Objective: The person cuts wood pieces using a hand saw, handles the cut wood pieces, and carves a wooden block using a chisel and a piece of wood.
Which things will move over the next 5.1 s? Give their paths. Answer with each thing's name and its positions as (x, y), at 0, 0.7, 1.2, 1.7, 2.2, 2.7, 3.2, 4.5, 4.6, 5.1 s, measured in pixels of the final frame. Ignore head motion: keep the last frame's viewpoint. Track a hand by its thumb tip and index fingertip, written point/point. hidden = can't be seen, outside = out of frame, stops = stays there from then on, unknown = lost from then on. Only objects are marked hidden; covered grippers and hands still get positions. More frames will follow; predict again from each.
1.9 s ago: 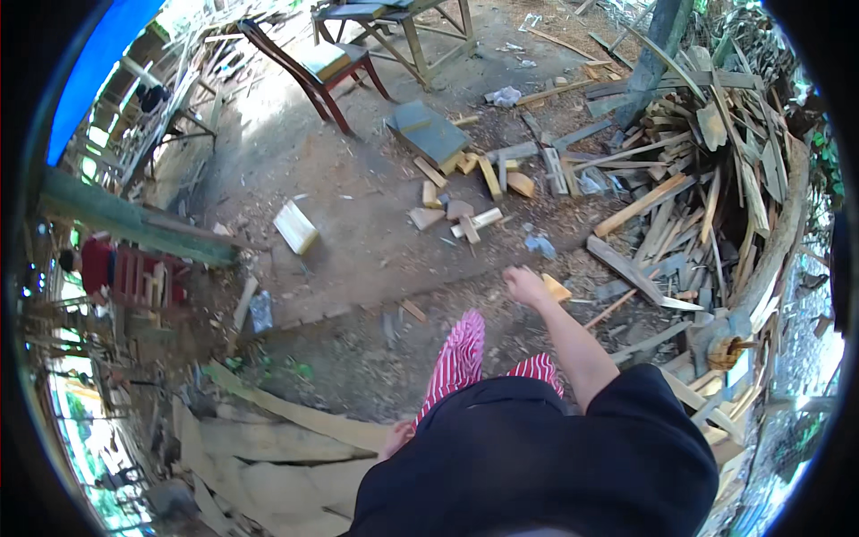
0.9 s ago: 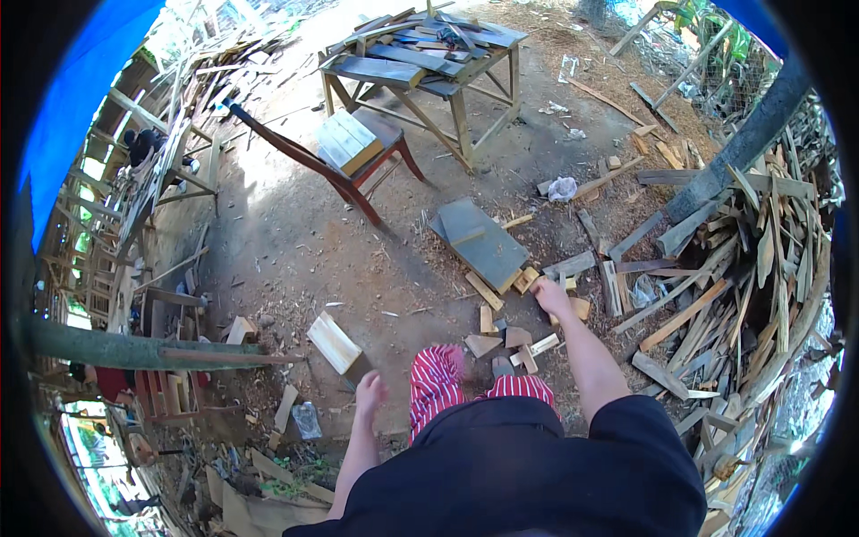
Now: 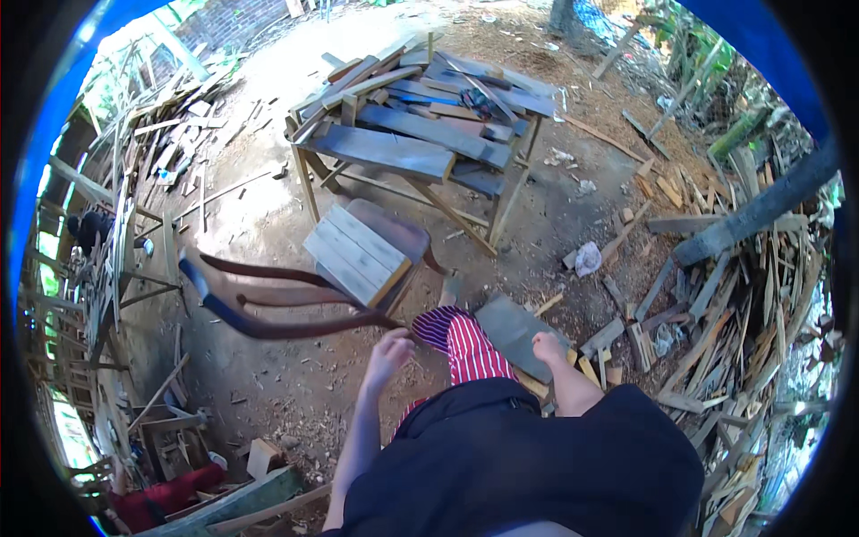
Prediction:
wooden-handled chisel: hidden hidden (498, 100) (484, 333) (446, 532) outside outside outside outside (727, 536)
left hand: (401, 342)/(404, 333) (388, 273)/(391, 276) (398, 274)/(399, 273) (425, 301)/(428, 299) (490, 365)/(492, 360) (552, 439)/(552, 435) (634, 442)/(628, 440) outside outside outside/(727, 535)
right hand: (537, 344)/(532, 344) (489, 92)/(487, 82) (505, 113)/(514, 104) (460, 479)/(465, 480) (438, 530)/(437, 532) outside outside outside outside outside

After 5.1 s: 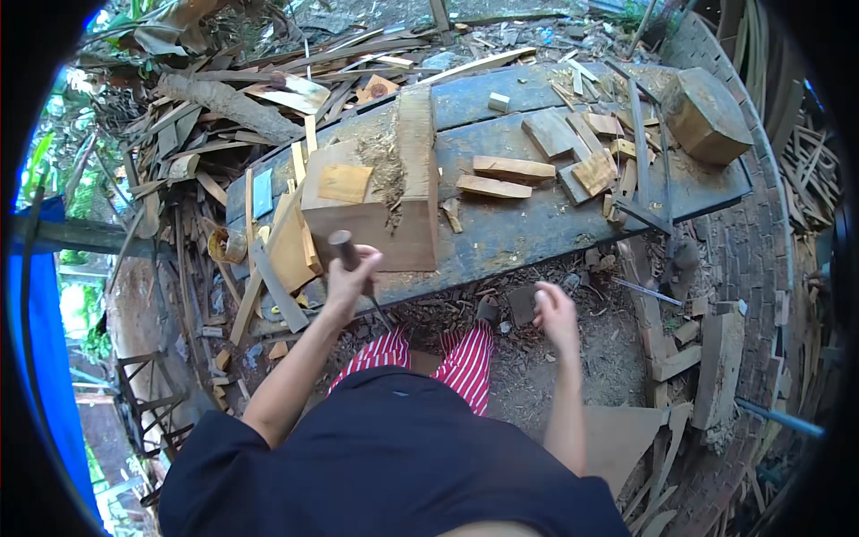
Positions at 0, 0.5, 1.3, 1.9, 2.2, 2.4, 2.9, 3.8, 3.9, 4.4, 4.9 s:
wooden-handled chisel: (357, 271) (310, 266) (283, 149) (302, 179) (310, 180) (294, 175) (300, 170) (286, 186) (287, 184) (289, 178) (294, 177)
long wooden striking block: (514, 168) (516, 167) (518, 223) (471, 191) (477, 181) (486, 167) (481, 140) (408, 142) (410, 143) (412, 144) (396, 131)
left hand: (382, 257)/(380, 256) (354, 267)/(349, 270) (278, 127)/(279, 138) (308, 164)/(309, 169) (317, 164)/(314, 169) (301, 156)/(300, 165) (307, 153)/(304, 161) (284, 166)/(287, 178) (288, 163)/(290, 175) (292, 158)/(293, 169) (298, 158)/(297, 168)
right hand: (543, 292)/(537, 285) (538, 183)/(538, 167) (537, 243)/(533, 250) (499, 219)/(500, 226) (503, 208)/(504, 215) (510, 198)/(511, 205) (505, 173)/(510, 178) (449, 182)/(459, 175) (450, 184)/(459, 176) (452, 186)/(458, 176) (436, 173)/(445, 161)

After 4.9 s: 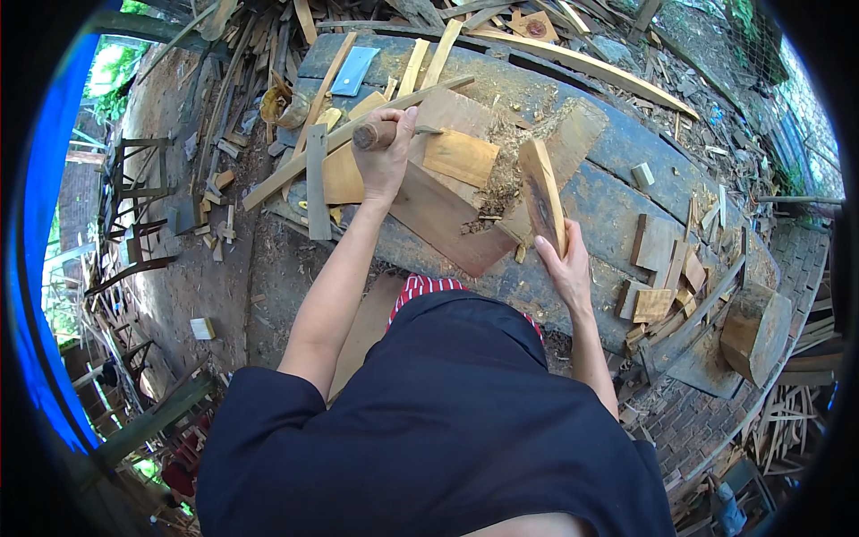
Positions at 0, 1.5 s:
wooden-handled chisel: (395, 132) (399, 166)
long wooden striking block: (544, 197) (499, 126)
left hand: (412, 113)/(404, 120) (420, 156)/(416, 153)
right hand: (540, 238)/(556, 221) (502, 181)/(526, 149)

